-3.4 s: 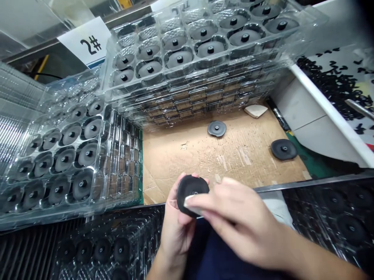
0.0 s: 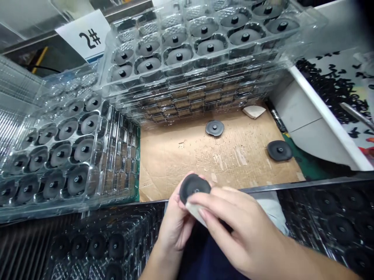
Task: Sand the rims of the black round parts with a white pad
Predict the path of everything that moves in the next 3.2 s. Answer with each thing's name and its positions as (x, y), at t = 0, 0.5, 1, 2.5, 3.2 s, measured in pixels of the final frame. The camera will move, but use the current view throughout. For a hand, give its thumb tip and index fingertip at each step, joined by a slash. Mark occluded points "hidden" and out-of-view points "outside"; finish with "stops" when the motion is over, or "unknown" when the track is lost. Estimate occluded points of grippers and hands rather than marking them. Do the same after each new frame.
black round part: (196, 191) (205, 200) (205, 217) (169, 216) (188, 214)
white triangular sanding pad: (197, 212) (219, 192) (178, 200) (207, 166) (207, 166)
left hand: (196, 194)/(195, 175) (206, 208)/(201, 179) (207, 215)/(211, 199) (181, 233)/(155, 177) (199, 236)/(162, 181)
right hand: (201, 206)/(186, 204) (227, 196)/(207, 193) (204, 195)/(184, 195) (175, 218)/(168, 211) (212, 219)/(209, 215)

